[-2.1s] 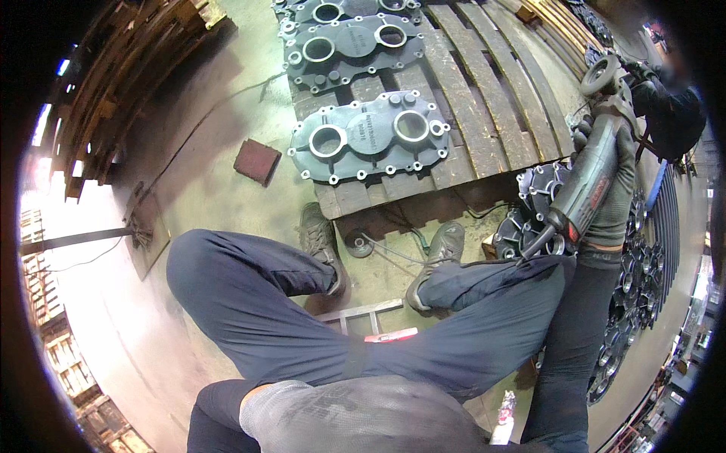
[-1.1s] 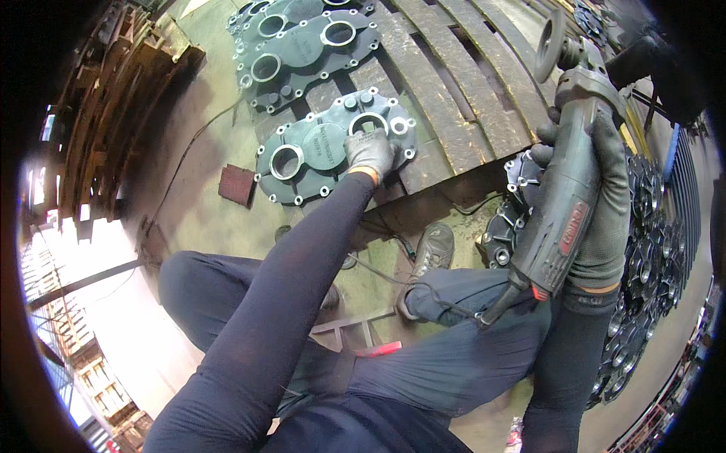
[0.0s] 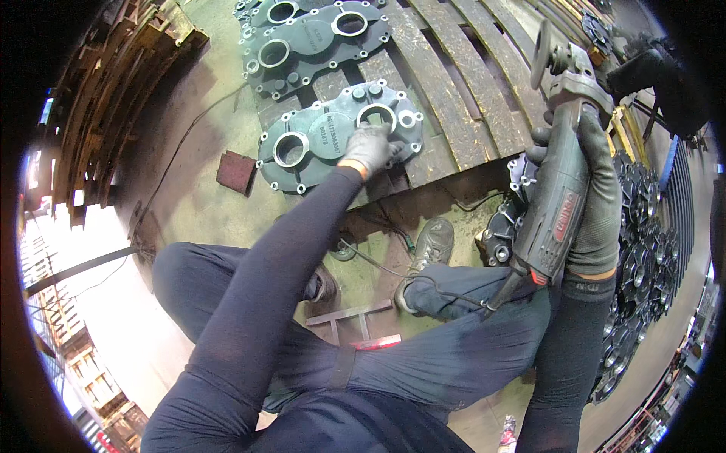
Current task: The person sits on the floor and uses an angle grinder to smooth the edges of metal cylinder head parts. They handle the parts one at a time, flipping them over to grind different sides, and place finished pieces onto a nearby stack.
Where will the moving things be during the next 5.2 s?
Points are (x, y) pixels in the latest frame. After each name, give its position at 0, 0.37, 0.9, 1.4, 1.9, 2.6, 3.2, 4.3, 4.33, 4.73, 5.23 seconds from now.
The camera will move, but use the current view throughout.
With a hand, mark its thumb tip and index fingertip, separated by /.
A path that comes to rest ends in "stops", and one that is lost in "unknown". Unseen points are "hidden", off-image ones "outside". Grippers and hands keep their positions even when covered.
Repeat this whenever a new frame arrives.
corded angle grinder: (563, 168) (558, 153) (528, 143) (502, 146) (503, 144) (523, 160) (533, 155) (511, 161) (507, 160) (480, 153) (444, 156)
gray cast metal cover with two bores: (338, 137) (336, 152) (317, 163) (317, 163) (317, 163) (329, 158) (330, 160) (345, 152) (344, 151) (338, 159) (311, 172)
left hand: (397, 147)/(387, 132) (381, 171)/(383, 162) (507, 210)/(499, 175) (528, 228)/(484, 200) (524, 229)/(490, 197) (287, 135)/(265, 142) (284, 138)/(274, 139) (361, 185)/(342, 185) (360, 185)/(343, 185) (349, 191)/(338, 188) (302, 205)/(297, 197)
right hand: (593, 121)/(552, 123) (587, 110)/(551, 110) (553, 97)/(522, 95) (514, 103)/(488, 117) (534, 100)/(481, 110) (527, 126)/(510, 124) (540, 117)/(517, 130) (511, 117)/(496, 119) (509, 117)/(494, 118) (471, 101)/(460, 102) (438, 110)/(421, 108)

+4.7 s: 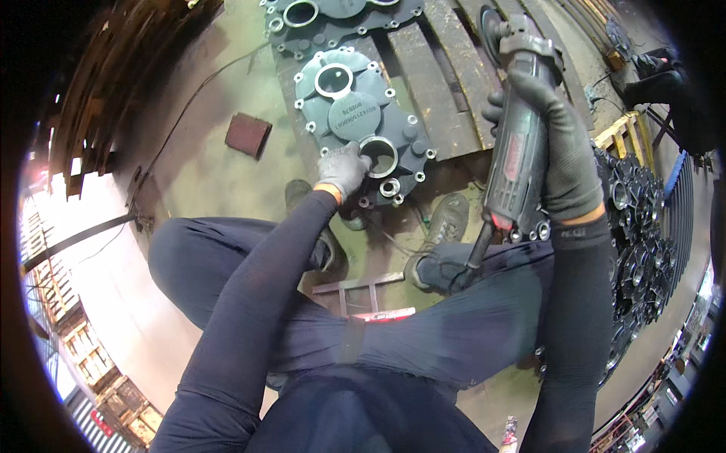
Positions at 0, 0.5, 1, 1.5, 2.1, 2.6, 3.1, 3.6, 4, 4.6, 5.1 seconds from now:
corded angle grinder: (522, 130) (492, 127) (504, 125) (545, 131) (528, 134) (518, 152) (487, 193) (481, 189) (481, 189) (500, 171) (493, 167)
gray cast metal cover with two bores: (361, 123) (332, 134) (331, 136) (345, 134) (376, 113) stops
left hand: (367, 158)/(355, 155) (316, 169)/(310, 162) (357, 98)/(341, 95) (369, 95)/(363, 95) (382, 121)/(386, 103) (346, 111)/(334, 92) (355, 110)/(352, 81) (353, 118)/(352, 86) (354, 117)/(352, 88) (349, 116)/(348, 93) (353, 112)/(348, 94)
right hand: (524, 79)/(503, 80) (496, 81)/(470, 78) (501, 87)/(489, 93) (547, 101)/(533, 113) (523, 103)/(515, 107) (500, 143)/(504, 133) (467, 195)/(483, 183) (462, 189)/(484, 174) (463, 188)/(484, 172) (483, 168)/(501, 162) (476, 163)/(494, 149)

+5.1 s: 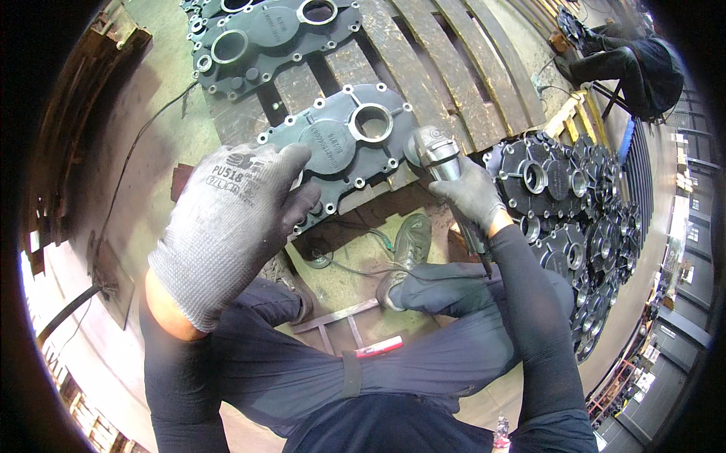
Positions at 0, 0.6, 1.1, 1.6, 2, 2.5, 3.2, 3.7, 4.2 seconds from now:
corded angle grinder: (453, 187) (461, 181) (458, 140) (449, 136) (450, 126) (473, 146) (468, 180) (455, 193) (460, 227)
lit cigarette: (501, 436) (501, 436) (501, 436) (501, 436) (501, 436) (501, 436) (359, 391) (39, 269) (77, 97)
left hand: (308, 186)/(298, 161) (314, 190)/(311, 160) (317, 181)/(306, 162) (312, 183)/(303, 161) (312, 184)/(307, 158) (303, 169)/(299, 157) unknown
right hand: (436, 187)/(451, 166) (441, 182)/(456, 164) (441, 144)/(456, 130) (436, 142)/(452, 126) (440, 135)/(454, 117) (459, 155)/(464, 121) (448, 196)/(451, 175) (448, 206)/(448, 173) (440, 228)/(451, 218)

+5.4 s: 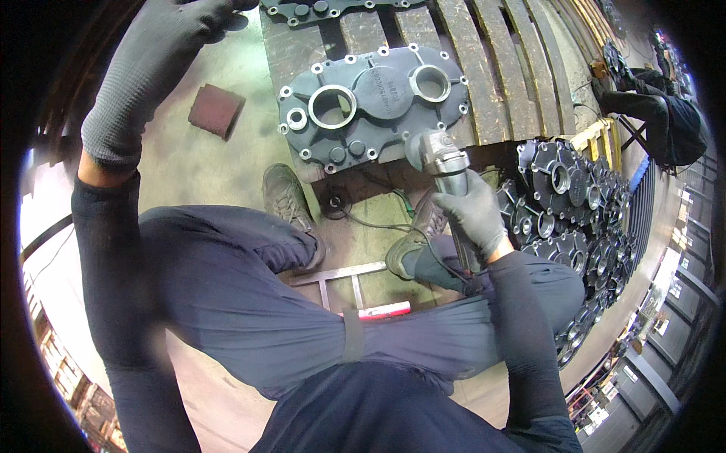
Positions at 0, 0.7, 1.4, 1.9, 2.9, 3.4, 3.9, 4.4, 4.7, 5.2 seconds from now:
corded angle grinder: (456, 195) (444, 194) (442, 200) (417, 208) (423, 211) (411, 216) (377, 221) (358, 206) (348, 228) (354, 220)
lit cigarette: hidden hidden hidden hidden hidden hidden hidden outside (202, 35) (223, 9)
left hand: outside outside outside (231, 8)/(243, 3) (225, 10)/(234, 3) (214, 6)/(225, 6) (196, 15)/(211, 18) (203, 17)/outside (185, 38)/(198, 23) (204, 15)/(213, 13)
right hand: (438, 196)/(451, 181) (425, 197)/(440, 176) (423, 208)/(436, 186) (403, 221)/(416, 193) (409, 223)/(421, 194) (394, 235)/(408, 199) (364, 239)/(378, 205) (346, 231)/(359, 196) (343, 256)/(355, 217) (337, 243)/(357, 205)

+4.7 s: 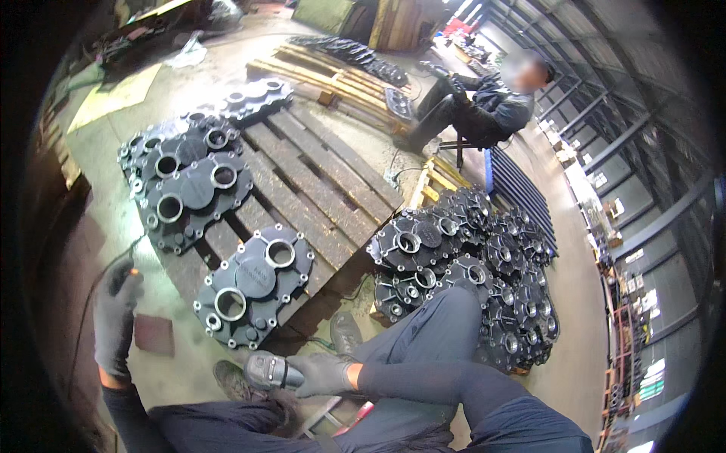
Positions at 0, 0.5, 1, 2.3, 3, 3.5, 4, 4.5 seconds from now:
corded angle grinder: (289, 375) (291, 368) (280, 368) (276, 367) (266, 365) (242, 360) stops
lit cigarette: (135, 272) (139, 254) hidden hidden hidden (120, 286) (122, 284) (130, 282)
left hand: (134, 277)/(134, 265) (138, 260)/(139, 256) (132, 272)/(132, 269) (123, 274)/(136, 281) (128, 282)/(135, 281) (124, 284)/(132, 284) (126, 284)/(133, 280) (128, 287)/(128, 276)
right hand: (297, 394)/(290, 366) (288, 387)/(286, 358) (277, 384)/(276, 362) (273, 383)/(272, 361) (262, 381)/(262, 359) (234, 372)/(237, 353) stops

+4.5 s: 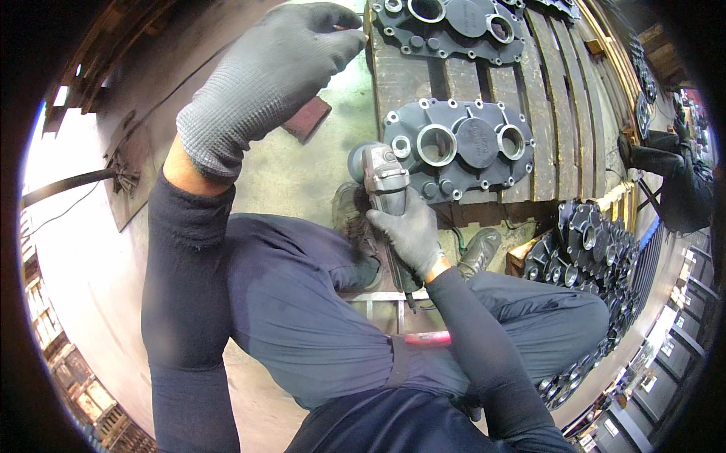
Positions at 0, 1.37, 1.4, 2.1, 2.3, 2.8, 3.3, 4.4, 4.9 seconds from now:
corded angle grinder: (391, 206) (386, 219) (387, 219) (486, 247) (489, 232) (497, 171) (463, 166) (633, 246) (631, 257)
lit cigarette: (360, 35) (353, 36) (352, 35) (423, 31) (444, 31) hidden hidden (561, 194) (554, 424)
left hand: (359, 38)/(354, 27) (363, 35)/(355, 25) (362, 36)/(355, 26) (442, 44)/(424, 21) (465, 46)/(447, 18) (455, 44)/(431, 21) (427, 33)/(412, 38) (573, 239)/(633, 216) outside/(587, 442)
right hand: (372, 214)/(391, 194) (372, 228)/(391, 202) (374, 232)/(393, 205) (470, 248)/(478, 235) (474, 236)/(485, 219) (476, 170)/(473, 156) (462, 188)/(470, 159) (659, 235)/(639, 219) (655, 245)/(638, 229)

